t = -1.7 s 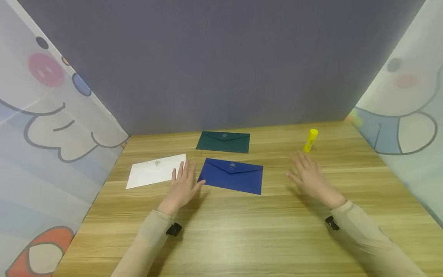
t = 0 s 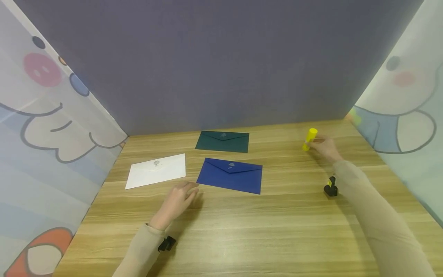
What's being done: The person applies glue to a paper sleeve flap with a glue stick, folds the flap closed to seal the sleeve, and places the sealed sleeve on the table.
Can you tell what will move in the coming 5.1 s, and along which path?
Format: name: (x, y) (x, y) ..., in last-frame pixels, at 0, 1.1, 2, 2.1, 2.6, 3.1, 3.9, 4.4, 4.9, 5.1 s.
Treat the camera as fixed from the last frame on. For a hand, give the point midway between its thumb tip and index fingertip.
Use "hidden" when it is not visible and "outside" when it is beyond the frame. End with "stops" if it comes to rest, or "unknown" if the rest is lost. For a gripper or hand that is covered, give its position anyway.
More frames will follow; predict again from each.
yellow glue stick: (309, 141) (310, 138) (284, 158) (281, 162) (270, 177) (265, 181) (263, 179) (269, 178) (276, 177) (277, 176)
yellow glue stick cap: (313, 132) (305, 127) (269, 154) (265, 160) (255, 177) (250, 181) (237, 172) (221, 174) (197, 172) (187, 172)
left hand: (195, 191) (204, 188) (226, 183) (230, 181) (247, 180) (253, 186) (239, 176) (222, 176) (197, 174) (186, 174)
right hand: (314, 140) (314, 137) (286, 161) (283, 165) (270, 179) (264, 185) (266, 183) (270, 181) (277, 181) (278, 180)

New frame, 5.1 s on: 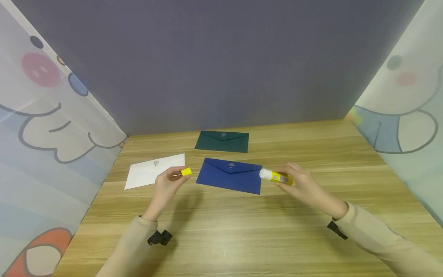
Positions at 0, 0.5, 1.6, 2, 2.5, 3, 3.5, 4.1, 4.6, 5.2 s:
yellow glue stick: (277, 177) (280, 176) (281, 172) (282, 171) (283, 172) (282, 170) (280, 163) (275, 163) (269, 166) (267, 168)
yellow glue stick cap: (186, 172) (172, 183) (170, 192) stops
left hand: (185, 175) (169, 185) (166, 197) (167, 197) (171, 191) (195, 182) (226, 180) (245, 181) (257, 184) (258, 183)
right hand: (278, 181) (283, 181) (285, 177) (285, 177) (285, 177) (283, 172) (281, 163) (276, 163) (271, 166) (268, 169)

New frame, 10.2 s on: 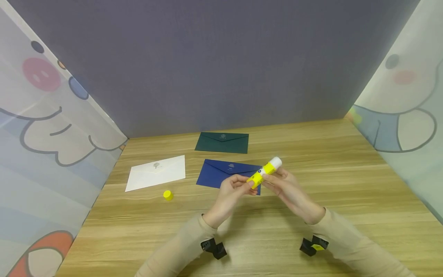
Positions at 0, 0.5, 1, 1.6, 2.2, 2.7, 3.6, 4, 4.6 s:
yellow glue stick: (265, 172) (264, 172) (265, 172) (266, 173) (277, 171) (280, 171) (285, 169) stops
blue envelope: (230, 176) (230, 176) (230, 176) (230, 176) (230, 176) (230, 177) (236, 182) (242, 189) (251, 197)
left hand: (254, 184) (254, 186) (255, 188) (252, 190) (225, 185) (216, 180) (220, 189) (226, 198) (233, 209)
right hand: (266, 173) (265, 172) (265, 173) (266, 174) (279, 172) (282, 172) (286, 169) (288, 170) (292, 169)

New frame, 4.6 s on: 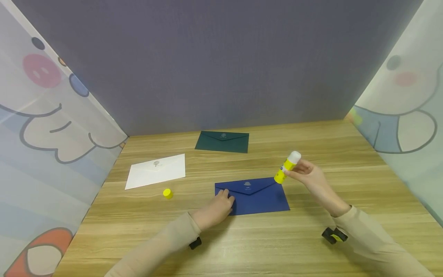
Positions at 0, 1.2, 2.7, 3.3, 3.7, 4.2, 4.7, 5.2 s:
yellow glue stick: (287, 167) (286, 167) (261, 176) (249, 183) (245, 185) (253, 184) (257, 184) (246, 186)
left hand: (232, 208) (231, 197) unknown
right hand: (292, 169) (288, 168) (262, 179) (249, 187) (246, 190) (255, 189) (259, 189) (247, 191)

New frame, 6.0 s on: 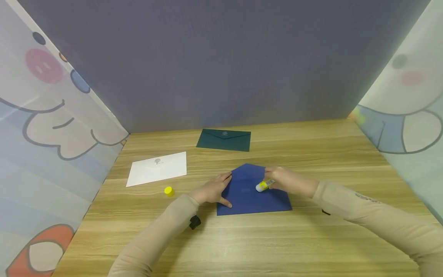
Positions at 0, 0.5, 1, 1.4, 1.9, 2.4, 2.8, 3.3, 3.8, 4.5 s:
yellow glue stick: (266, 184) (250, 186) (261, 185) (265, 184) (268, 184) (272, 172) (284, 162) (298, 159) (310, 157) (315, 158)
right hand: (269, 190) (252, 191) (264, 190) (270, 190) (273, 183) (273, 176) (286, 165) (302, 159) (316, 156) (320, 157)

